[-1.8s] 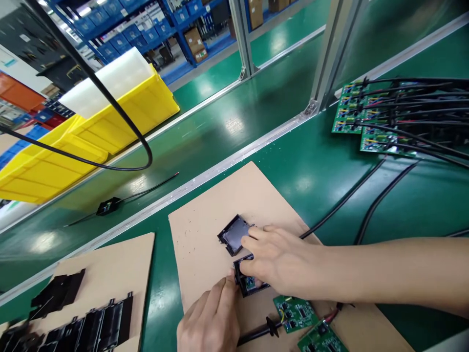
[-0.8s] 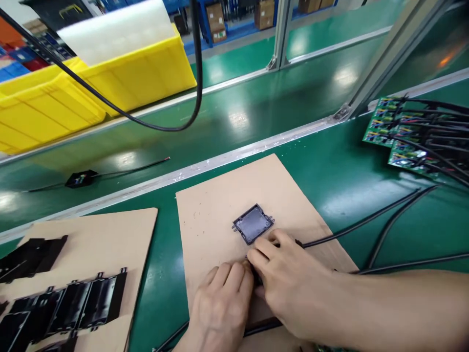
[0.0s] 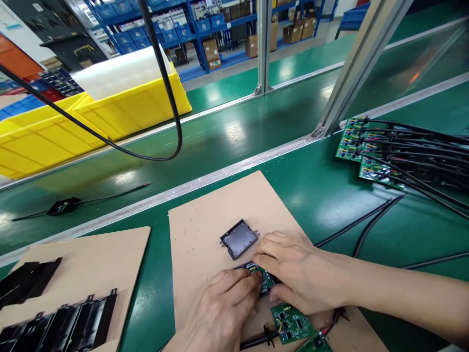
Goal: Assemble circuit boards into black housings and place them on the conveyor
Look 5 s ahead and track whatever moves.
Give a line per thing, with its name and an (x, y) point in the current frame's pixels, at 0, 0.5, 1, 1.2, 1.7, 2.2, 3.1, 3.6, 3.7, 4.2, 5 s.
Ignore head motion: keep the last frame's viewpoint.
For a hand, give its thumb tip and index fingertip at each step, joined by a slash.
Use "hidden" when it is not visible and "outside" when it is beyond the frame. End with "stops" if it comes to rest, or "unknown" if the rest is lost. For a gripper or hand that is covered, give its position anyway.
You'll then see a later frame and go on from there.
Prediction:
black housing with wired circuit board: (258, 279) (257, 281) (251, 282) (252, 279) (259, 281) (255, 288) (168, 156) stops
black plastic housing: (239, 239) (239, 239) (239, 239) (239, 239) (239, 239) (239, 239) (239, 239) (243, 276) (243, 276) (232, 282) (240, 276)
green circuit board with cables: (292, 322) (292, 322) (292, 322) (292, 322) (292, 322) (292, 322) (292, 322) (272, 312) (261, 304) (234, 273) (242, 275)
left hand: (254, 303)/(265, 286) (249, 299)/(264, 294) (243, 307)/(262, 294) (252, 309)/(265, 275) (250, 312)/(266, 268) (238, 308)/(233, 263) (228, 225)/(214, 195) (274, 342)/(261, 296) (263, 320)/(261, 322) (236, 294)/(228, 257) (224, 296)/(227, 275)
right hand: (272, 294)/(261, 272) (292, 255)/(290, 262) (281, 270)/(280, 282) (275, 277)/(280, 281) (281, 264)/(279, 270) (282, 270)/(277, 269) unknown

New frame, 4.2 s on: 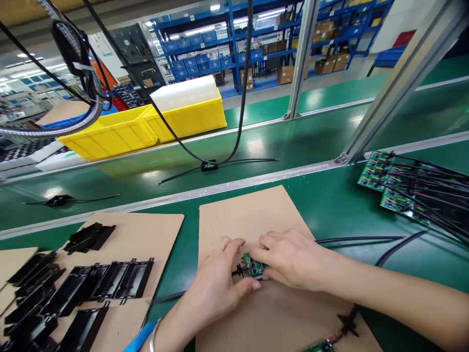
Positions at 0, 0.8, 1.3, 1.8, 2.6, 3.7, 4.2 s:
black plastic housing: (254, 268) (259, 268) (260, 268) (261, 268) (262, 273) (264, 267) (263, 275)
green circuit board with cables: (253, 265) (258, 270) (258, 272) (257, 272) (261, 275) (265, 271) (264, 278)
left hand: (255, 280)/(250, 249) (243, 280)/(247, 265) (246, 271)/(243, 292) (231, 279)/(248, 260) (237, 273)/(244, 279) (254, 287)/(268, 278) (261, 296)/(268, 287)
right hand: (267, 272)/(260, 261) (263, 265)/(261, 269) (262, 267)/(260, 269) (263, 262)/(253, 265) (247, 274)/(248, 258) (281, 289)/(269, 259) (290, 267)/(296, 277)

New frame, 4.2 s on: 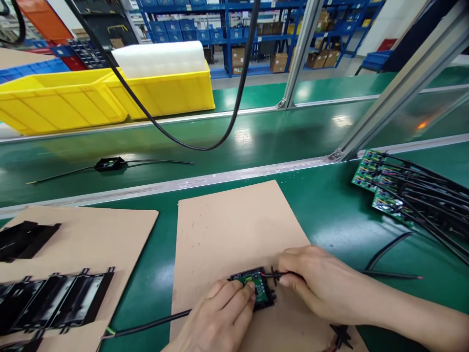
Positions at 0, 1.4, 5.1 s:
black plastic housing: (254, 288) (268, 298) (121, 170)
green circuit board with cables: (253, 287) (272, 300) (115, 179)
left hand: (250, 316)/(257, 299) (248, 323)/(262, 283) (116, 302)/(83, 276)
right hand: (283, 276)/(291, 289) (280, 283)/(272, 283) unknown

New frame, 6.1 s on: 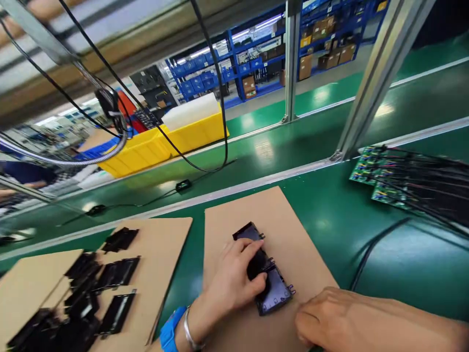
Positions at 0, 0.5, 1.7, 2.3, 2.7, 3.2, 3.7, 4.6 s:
green circuit board with cables: hidden (270, 300) (264, 288) (269, 290) (272, 290) (276, 292) (267, 295) (267, 282)
black plastic housing: (273, 291) (284, 306) (275, 300) (275, 298) (275, 297) (276, 296) (270, 299) (270, 286)
black plastic housing: (248, 237) (261, 238) stops
left hand: (257, 277)/(260, 245) (273, 294)/(267, 309) (268, 316)/(264, 283) (248, 313)/(255, 301) (254, 301)/(260, 296) (248, 308)/(254, 294) (247, 308)/(257, 293) (257, 312)/(266, 300)

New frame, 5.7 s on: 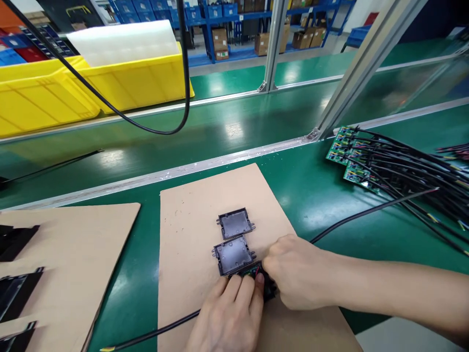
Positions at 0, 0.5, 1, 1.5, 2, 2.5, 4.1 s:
green circuit board with cables: (255, 278) (248, 283) (229, 246) (196, 129) (37, 178) stops
black plastic housing: (256, 282) (249, 285) (225, 245) (195, 132) (36, 180) stops
panel of wired green circuit boards: (341, 145) (341, 145) (341, 145) (341, 145) (363, 136) (444, 208) hidden
left hand: (250, 298)/(260, 278) (254, 297)/(264, 274) (208, 246)/(208, 214) (211, 164)/(212, 149) (319, 185)/(313, 176) (420, 237)/(434, 213) unknown
right hand: (284, 285)/(285, 287) (283, 279)/(279, 289) (281, 215)/(269, 213) (333, 158)/(345, 145) (356, 155)/(357, 142) (459, 344)/outside unknown

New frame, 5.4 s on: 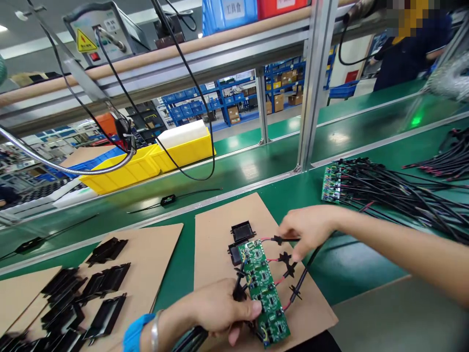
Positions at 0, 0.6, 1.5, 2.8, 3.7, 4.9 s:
panel of wired green circuit boards: (262, 291) (275, 309) (269, 292) (265, 289) stops
green circuit board with cables: hidden (261, 276) (254, 265) (237, 245) (240, 253) (241, 253)
left hand: (267, 310)/(244, 334) (255, 299)/(256, 292) (237, 302)/(246, 278) (236, 243)/(234, 247) (233, 265)/(234, 248) (225, 255)/(226, 268)
right hand: (287, 260)/(289, 251) (268, 282)/(261, 271) (275, 268)/(259, 266) (245, 237)/(247, 241) (245, 251)/(242, 249) (245, 249)/(243, 251)

